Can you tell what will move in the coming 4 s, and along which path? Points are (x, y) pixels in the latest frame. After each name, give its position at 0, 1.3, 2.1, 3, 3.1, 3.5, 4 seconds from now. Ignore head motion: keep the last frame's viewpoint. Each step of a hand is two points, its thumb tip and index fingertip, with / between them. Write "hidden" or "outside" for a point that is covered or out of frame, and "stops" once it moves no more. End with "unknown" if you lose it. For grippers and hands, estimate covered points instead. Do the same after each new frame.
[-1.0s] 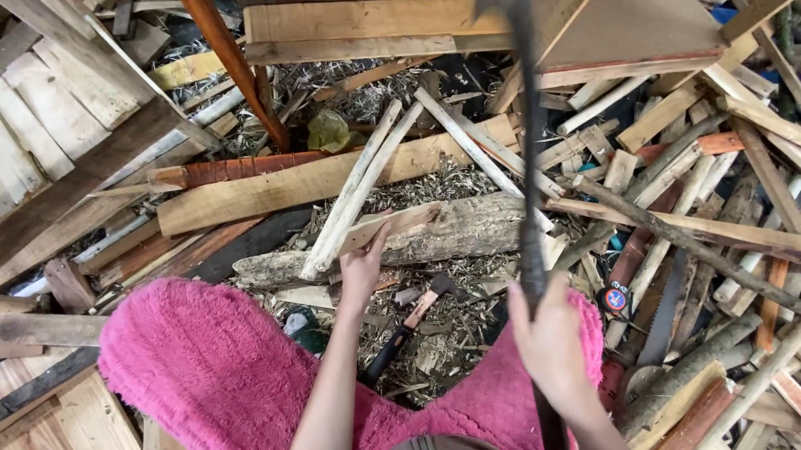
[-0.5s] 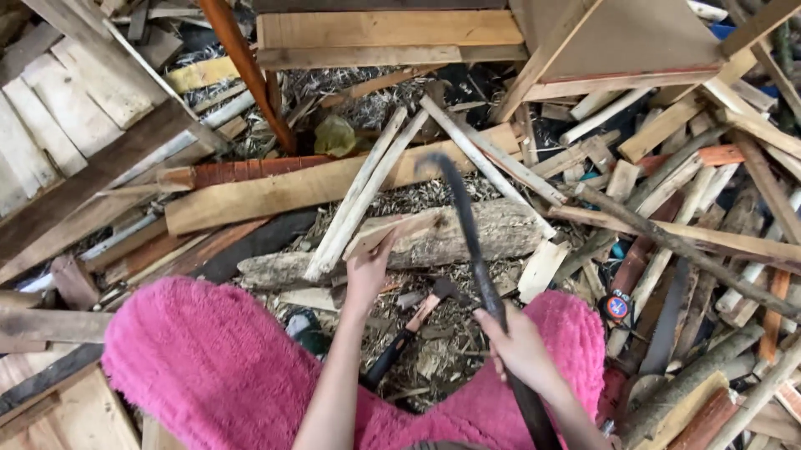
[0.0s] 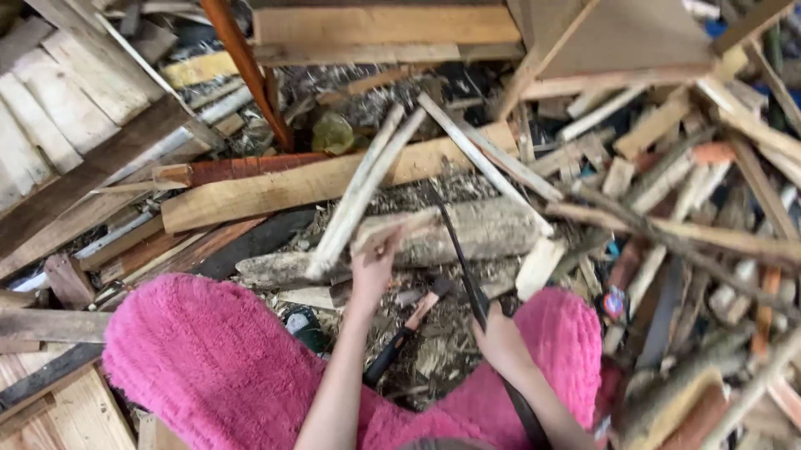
long black billhook machete: (473, 290) (557, 240) (479, 280) (496, 282) (519, 261) (487, 292) (570, 241)
left hand: (401, 226)/(403, 217) (403, 241)/(402, 229) (409, 240)/(411, 226) (407, 240)/(407, 224) (408, 239)/(408, 222) (408, 241)/(401, 227) (406, 242)/(397, 235)
right hand: (473, 313)/(482, 314) (530, 289)/(539, 289) (479, 301)/(476, 311) (496, 310)/(499, 319) (513, 297)/(519, 299) (486, 323)/(493, 327) (542, 301)/(584, 249)

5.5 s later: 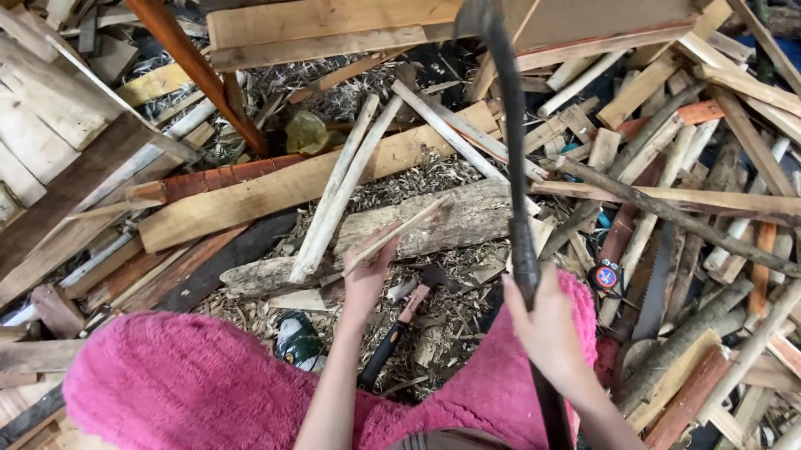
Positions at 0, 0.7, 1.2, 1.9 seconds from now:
long black billhook machete: (523, 240) (488, 273) (478, 291) (490, 283)
left hand: (399, 242)/(400, 221) (396, 240)/(392, 249) (390, 242)/(383, 236) (404, 248)/(401, 231)
right hand: (509, 284)/(522, 282) (485, 307)/(494, 309) (484, 316)/(494, 315) (486, 310)/(496, 310)

